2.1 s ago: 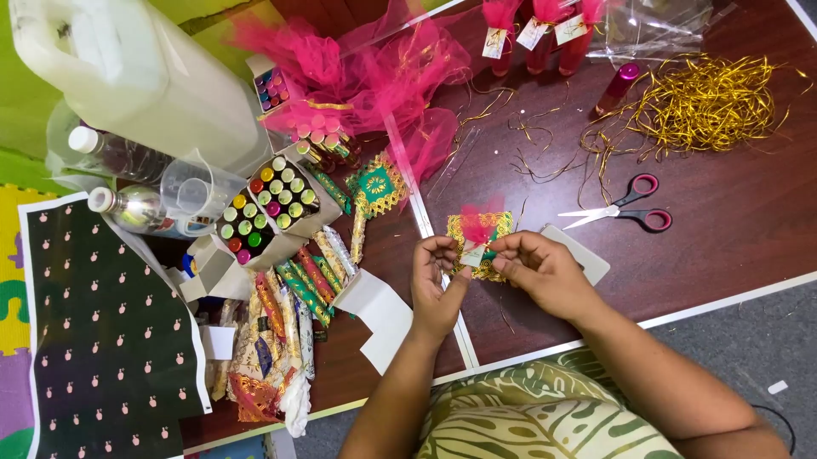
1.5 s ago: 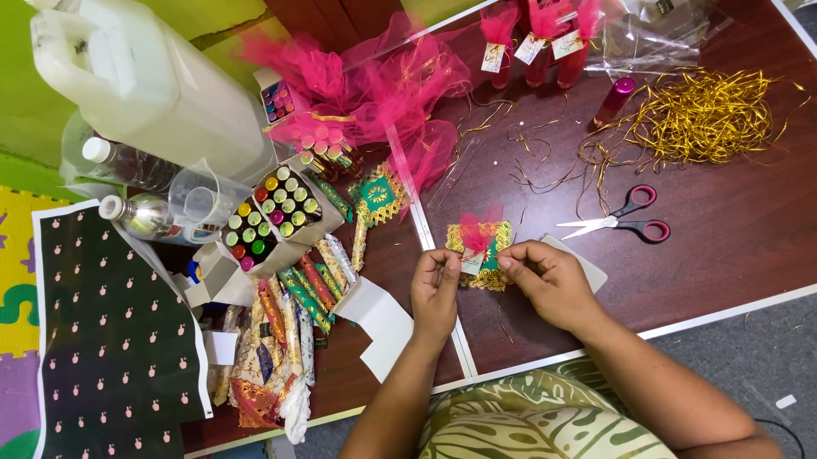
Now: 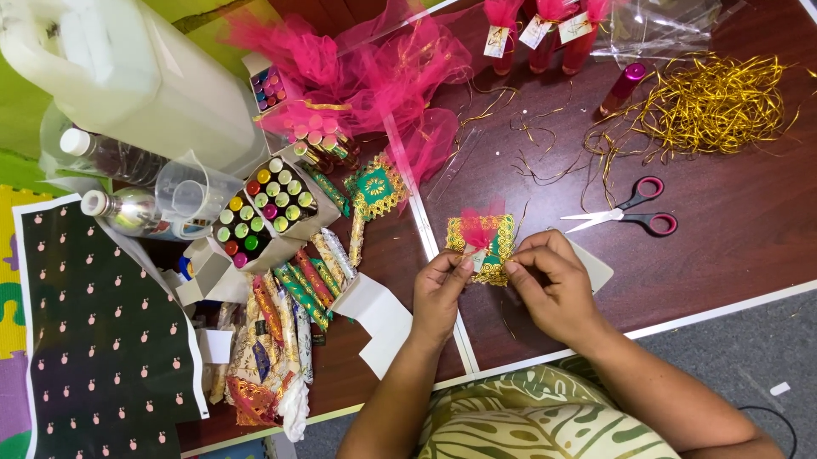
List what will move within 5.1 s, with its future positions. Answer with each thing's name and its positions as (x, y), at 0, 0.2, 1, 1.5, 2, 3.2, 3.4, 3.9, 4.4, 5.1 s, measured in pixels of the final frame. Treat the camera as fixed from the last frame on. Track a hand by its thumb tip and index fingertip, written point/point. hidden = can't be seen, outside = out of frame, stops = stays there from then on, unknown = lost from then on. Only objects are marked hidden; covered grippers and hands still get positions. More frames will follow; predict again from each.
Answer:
left hand: (472, 258)/(472, 272) (471, 259)/(472, 273) (485, 260)/(476, 259) (480, 255)/(474, 255) (480, 255)/(474, 257) (481, 254)/(475, 254) (481, 253)/(475, 255) (478, 255)/(474, 254) stops
right hand: (510, 264)/(508, 265) (510, 264)/(508, 264) (495, 274)/(494, 270) (512, 260)/(508, 260) (512, 261)/(510, 259) (493, 276)/(487, 269) (497, 273)/(492, 264) (483, 286)/(479, 281) (484, 283)/(483, 279) (485, 276)/(482, 269)

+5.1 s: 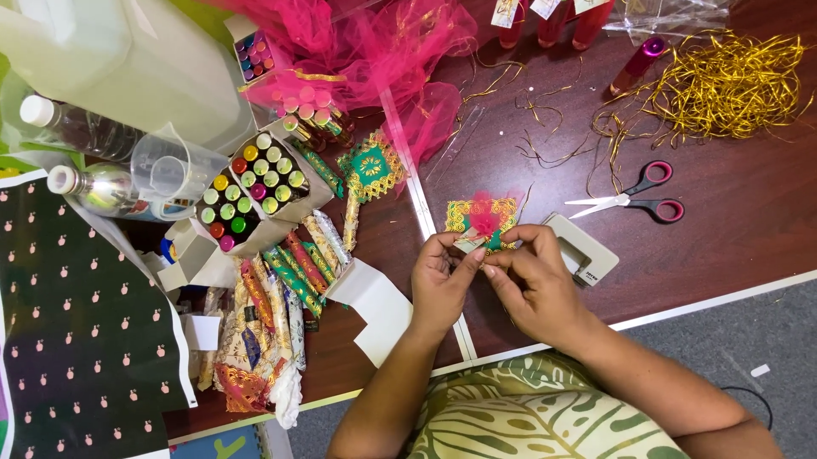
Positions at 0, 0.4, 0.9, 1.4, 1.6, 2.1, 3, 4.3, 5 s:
left hand: (486, 251)/(472, 237) (457, 259)/(432, 245) (477, 259)/(475, 262) (490, 257)/(486, 265) (488, 255)/(484, 263) (482, 257)/(478, 260) (468, 255)/(466, 253) (459, 239)/(471, 242) (460, 245)/(466, 241)
right hand: (489, 265)/(486, 258) (504, 258)/(505, 242) (507, 261)/(511, 253) (493, 280)/(490, 273) (508, 268)/(505, 261) (500, 253)/(502, 248) (500, 261)/(501, 254) (509, 233)/(513, 243) (523, 236)/(514, 230)

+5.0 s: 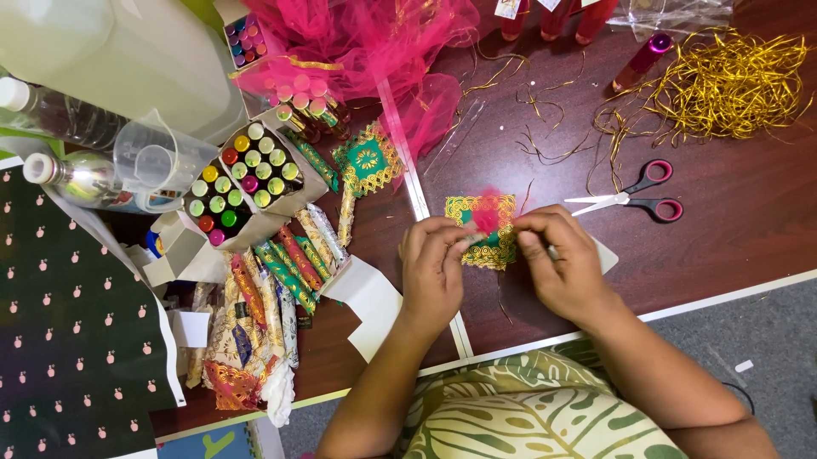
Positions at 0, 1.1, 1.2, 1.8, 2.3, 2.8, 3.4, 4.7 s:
small bottle wrapped in pink tulle with tag: (486, 221) (484, 215) (486, 214) (488, 217) (490, 219) (491, 219) (480, 223) (464, 231)
scissors with black and pink handles: (623, 198) (666, 187) (691, 191) (587, 279) (538, 281) (538, 275) (641, 195) (611, 193)
left hand: (460, 240)/(465, 235) (453, 264)/(444, 227) (463, 270)/(458, 235) (493, 274)/(498, 256) (490, 273)/(496, 267) (489, 271)/(494, 274) (450, 281)/(440, 237) (487, 255)/(473, 238)
right hand: (523, 231)/(514, 225) (690, 224)/(686, 202) (702, 223)/(699, 193) (619, 308)/(601, 287) (569, 307)/(555, 290) (566, 292)/(553, 284) (655, 231)/(665, 198) (635, 213)/(639, 194)

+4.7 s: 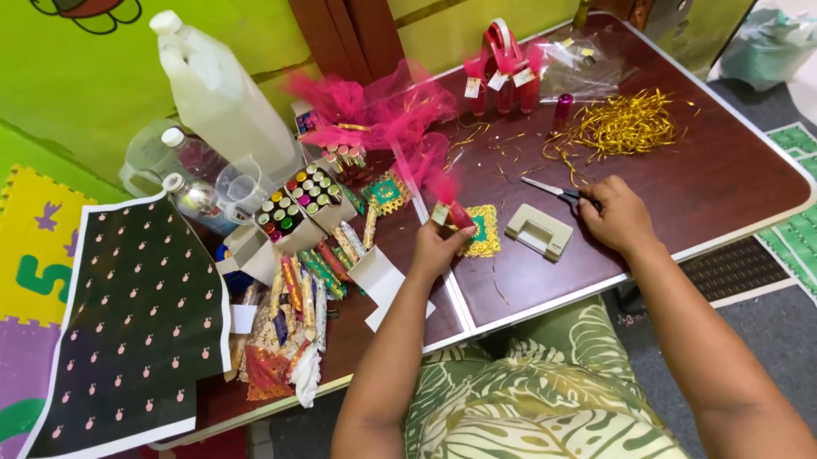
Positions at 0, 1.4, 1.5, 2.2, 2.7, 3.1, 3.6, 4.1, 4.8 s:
small bottle wrapped in pink tulle with tag: (454, 210) (451, 208) (451, 207) (451, 201) (451, 203) (458, 196) (454, 201) (441, 188) (447, 186)
left hand: (474, 228)/(463, 220) (469, 225)/(456, 209) (469, 224)/(456, 208) (474, 222)/(457, 203) (472, 221)/(462, 206) (476, 222)/(468, 211) (474, 220)/(466, 214) (461, 211)/(454, 204) (464, 213)/(459, 207)
right hand: (581, 202)/(582, 190) (598, 192)/(594, 182) (603, 191)/(596, 183) (462, 214)/(458, 190) (461, 213)/(456, 194) (472, 215)/(465, 177) (463, 226)/(456, 208) (458, 212)/(449, 189) (554, 233)/(551, 215)

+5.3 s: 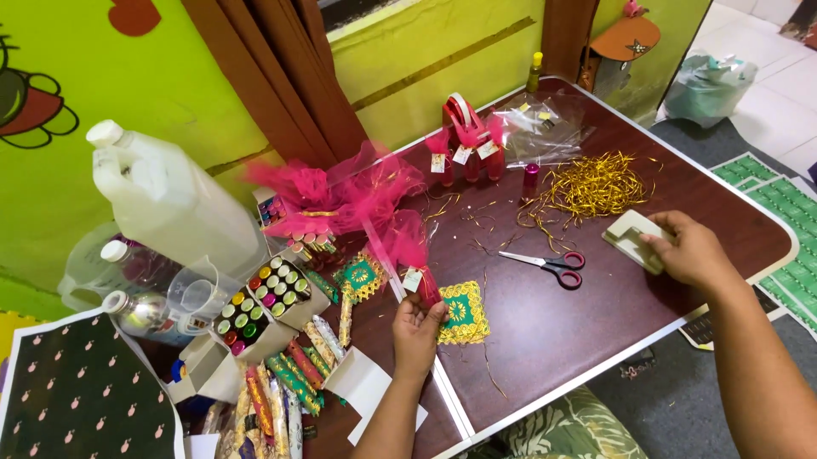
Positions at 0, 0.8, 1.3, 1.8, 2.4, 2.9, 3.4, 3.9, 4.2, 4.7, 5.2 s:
small bottle wrapped in pink tulle with tag: (423, 279) (422, 280) (411, 279) (428, 272) (434, 287) (432, 287) (434, 290) (432, 277) (451, 283) (447, 285) (428, 290)
left hand: (441, 305)/(435, 297) (443, 305)/(431, 296) (432, 298)/(417, 296) (454, 298)/(436, 290) (434, 304)/(425, 296) (422, 310)/(414, 298) (418, 311)/(412, 302) (444, 303)/(429, 297) (446, 305)/(451, 296) (439, 302)/(446, 292) (448, 298)/(432, 289)
right hand: (644, 237)/(649, 222) (538, 239)/(555, 218) (435, 269)/(428, 259) (434, 295)/(431, 282) (463, 281)/(451, 243) (456, 275)/(456, 270) (462, 287)/(463, 254) (467, 265)/(455, 242) (456, 284)/(448, 268) (445, 296)/(443, 279) (436, 298)/(439, 282)

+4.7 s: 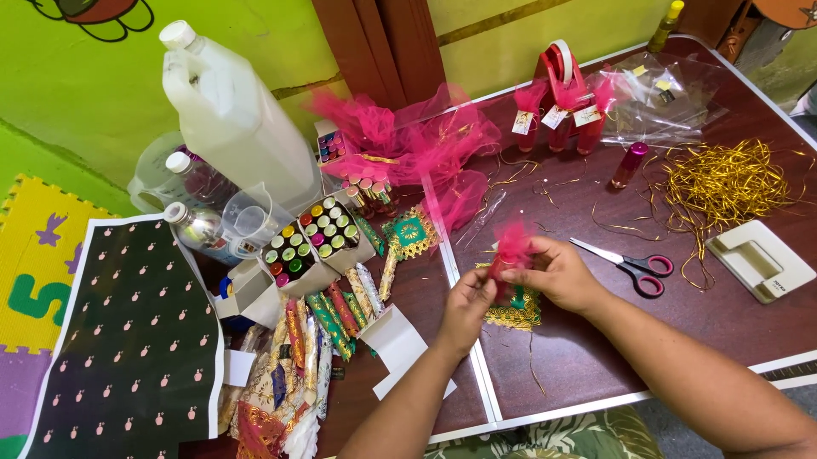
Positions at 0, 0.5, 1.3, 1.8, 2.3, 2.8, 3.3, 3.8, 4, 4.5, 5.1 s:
small bottle wrapped in pink tulle with tag: (507, 266) (485, 268) stops
left hand: (495, 282)/(503, 272) (506, 281)/(490, 267) (497, 281)/(483, 271) (494, 279)/(485, 281) (496, 280)/(484, 272) (494, 280)/(484, 276) (490, 280)/(483, 284) (490, 282)/(482, 287) (486, 283)/(484, 286) (496, 279)/(480, 273) (497, 281)/(483, 271)
right hand: (503, 279)/(504, 259) (491, 277)/(498, 261) (491, 277)/(495, 266) (491, 276)/(496, 274) (491, 276)/(499, 265) (493, 276)/(499, 267) (493, 276)/(500, 271) (493, 276)/(500, 273) (491, 276)/(499, 274) (491, 282)/(505, 264) (489, 280)/(495, 267)

